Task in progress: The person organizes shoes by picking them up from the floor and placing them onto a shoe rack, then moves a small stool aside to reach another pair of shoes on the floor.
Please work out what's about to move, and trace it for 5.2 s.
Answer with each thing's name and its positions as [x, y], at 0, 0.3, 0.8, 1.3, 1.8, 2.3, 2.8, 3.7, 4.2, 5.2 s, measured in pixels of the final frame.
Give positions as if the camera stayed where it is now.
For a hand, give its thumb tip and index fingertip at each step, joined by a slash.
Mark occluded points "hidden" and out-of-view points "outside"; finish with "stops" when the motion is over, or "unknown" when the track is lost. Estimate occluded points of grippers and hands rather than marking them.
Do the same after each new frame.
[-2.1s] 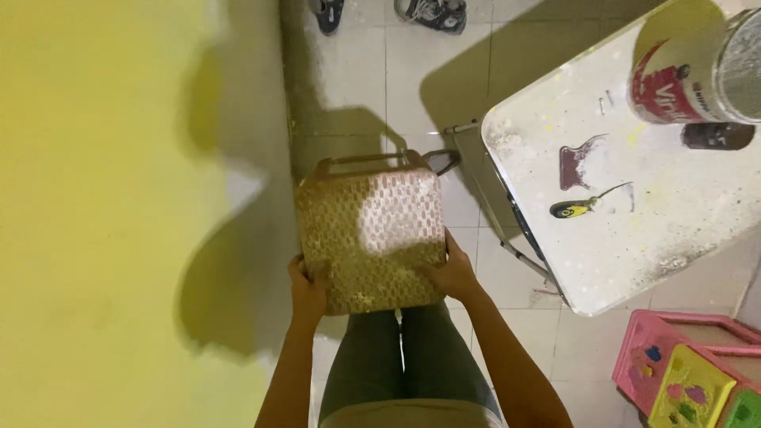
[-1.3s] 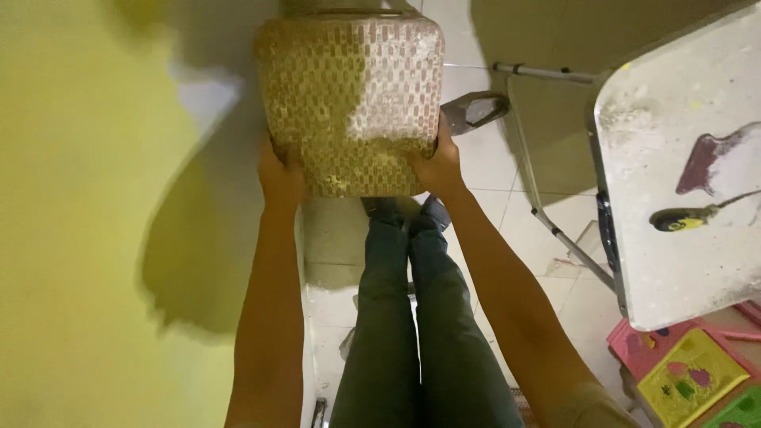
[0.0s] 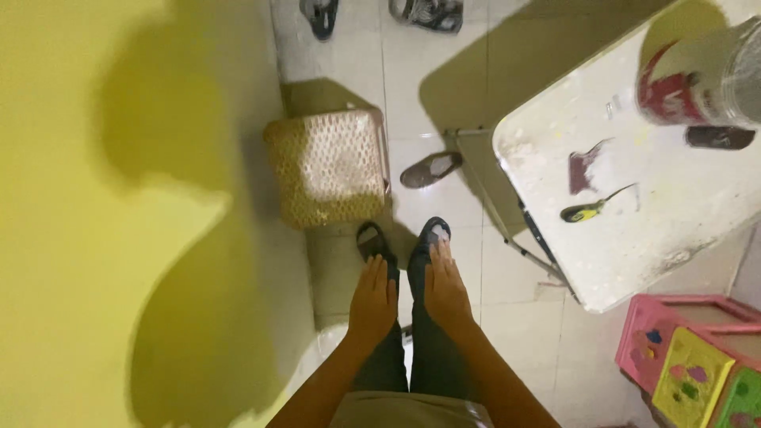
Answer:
black sneaker with white laces: [426, 12] [426, 12] [426, 12] [426, 12] [426, 12] [426, 12] [426, 12] [426, 12] [426, 12] [427, 33]
left hand: [392, 279]/[384, 260] [424, 305]/[416, 279] [482, 310]/[469, 279] [476, 288]/[461, 257] [452, 222]/[443, 193] [442, 171]/[441, 138] [443, 106]/[438, 85] [439, 69]/[436, 47] [438, 60]/[436, 39] [418, 79]/[414, 57]
right hand: [429, 265]/[434, 242] [458, 287]/[469, 256] [513, 294]/[526, 250] [503, 272]/[512, 233] [477, 212]/[481, 174] [469, 145]/[481, 110] [464, 88]/[472, 60] [446, 67]/[453, 44] [449, 56]/[449, 31] [433, 61]/[431, 44]

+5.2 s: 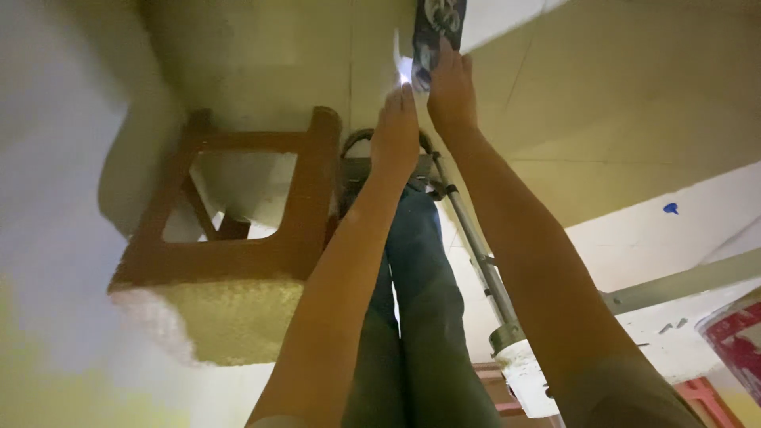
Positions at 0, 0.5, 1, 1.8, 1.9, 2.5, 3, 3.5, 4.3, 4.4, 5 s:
black sneaker with white laces: [438, 30] [365, 83] [341, 118] [261, 3] outside outside outside outside [129, 305] outside hidden
black sneaker with white laces: outside outside outside outside outside outside outside outside [193, 222] [158, 273] outside
left hand: [406, 123]/[406, 84] [380, 143]/[387, 93] [351, 187]/[360, 149] [297, 99]/[299, 59] [292, 55]/[292, 33] outside [313, 9]/outside [321, 54]/[313, 32] [290, 286]/[284, 260] [273, 343]/[257, 310] outside
right hand: [438, 82]/[441, 49] [386, 135]/[398, 112] [364, 184]/[366, 173] [321, 99]/[316, 75] [311, 63]/[304, 45] [296, 2]/outside outside [351, 49]/[342, 35] [310, 311]/[305, 308] [300, 370]/[291, 367] outside

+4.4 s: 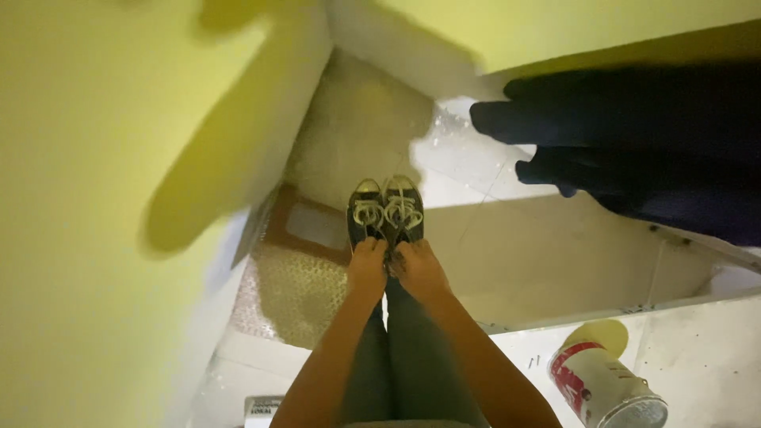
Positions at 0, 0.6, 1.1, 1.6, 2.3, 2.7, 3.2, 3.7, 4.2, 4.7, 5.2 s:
black sneaker with white laces: [403, 214] [441, 278] [465, 347] outside outside outside outside outside outside outside outside
black sneaker with white laces: [366, 215] [402, 331] outside outside outside outside outside outside outside outside outside
left hand: [377, 262]/[385, 241] [397, 320]/[408, 307] [417, 402]/[439, 387] outside outside outside outside outside outside outside outside
right hand: [396, 264]/[400, 256] [420, 326]/[433, 310] [445, 406]/[459, 387] outside outside outside outside outside outside outside outside

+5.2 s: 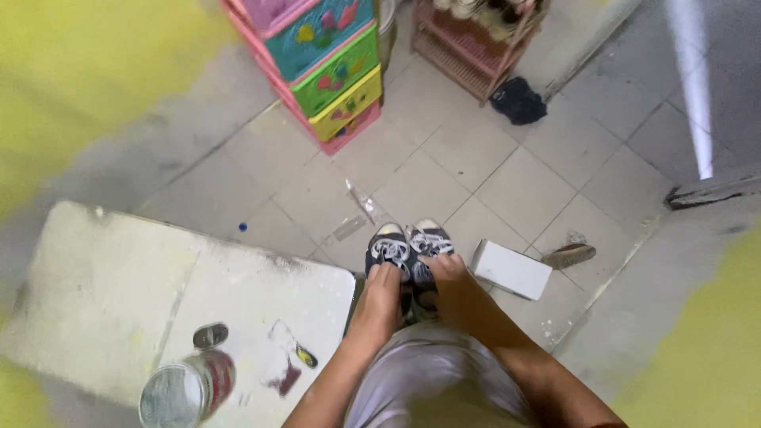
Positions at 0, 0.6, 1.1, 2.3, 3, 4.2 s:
black sneaker with white laces: [432, 248] [500, 157] [536, 88] outside outside [480, 34]
black sneaker with white laces: [389, 253] [449, 168] [484, 106] outside outside [460, 40]
left hand: [395, 294]/[402, 278] [453, 209]/[450, 193] [474, 160]/[477, 146] [451, 48]/[456, 44] [470, 15]/[472, 11] [435, 72]/[440, 66]
right hand: [425, 298]/[421, 260] [473, 219]/[469, 184] [503, 157]/[501, 144] [472, 74]/[483, 40] [495, 25]/[495, 19] [453, 80]/[456, 75]

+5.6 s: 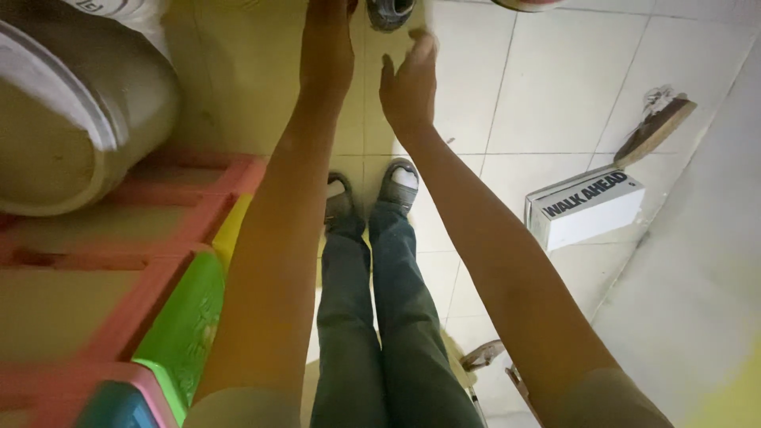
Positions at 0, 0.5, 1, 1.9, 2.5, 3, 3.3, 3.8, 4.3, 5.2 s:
black sneaker with white laces: [352, 5] hidden hidden outside stops
right hand: [385, 63]/[412, 35] [364, 48]/[378, 27] [375, 126]/[388, 89] [401, 371]/[409, 310] outside outside outside outside outside outside

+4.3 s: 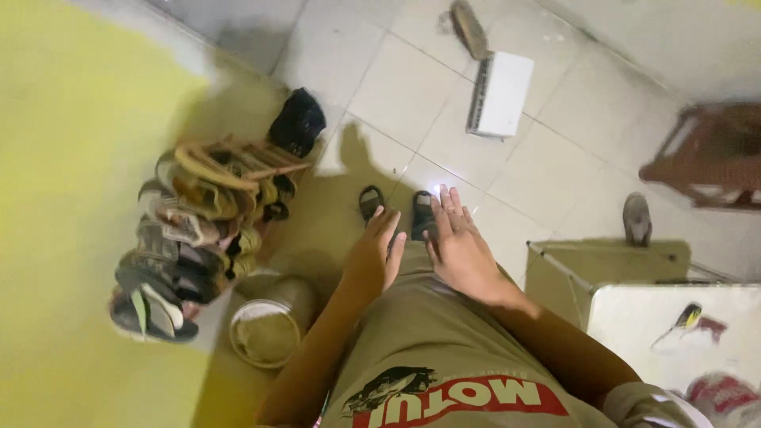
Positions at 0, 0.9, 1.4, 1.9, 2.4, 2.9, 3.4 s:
white shoebox: [501, 95] [501, 95] [501, 95] [501, 95] [501, 95] [501, 95] [494, 111]
left hand: [402, 234]/[395, 211] [428, 212]/[439, 200] [488, 169]/[495, 157] [487, 146]/[489, 136] [491, 118]/[490, 110] [488, 128]/[474, 117] [473, 131]/[462, 118]
right hand: [428, 238]/[437, 197] [445, 225]/[481, 205] [505, 193]/[532, 171] [516, 159]/[539, 145] [508, 118]/[528, 114] [498, 123]/[515, 126] [491, 125]/[515, 130]

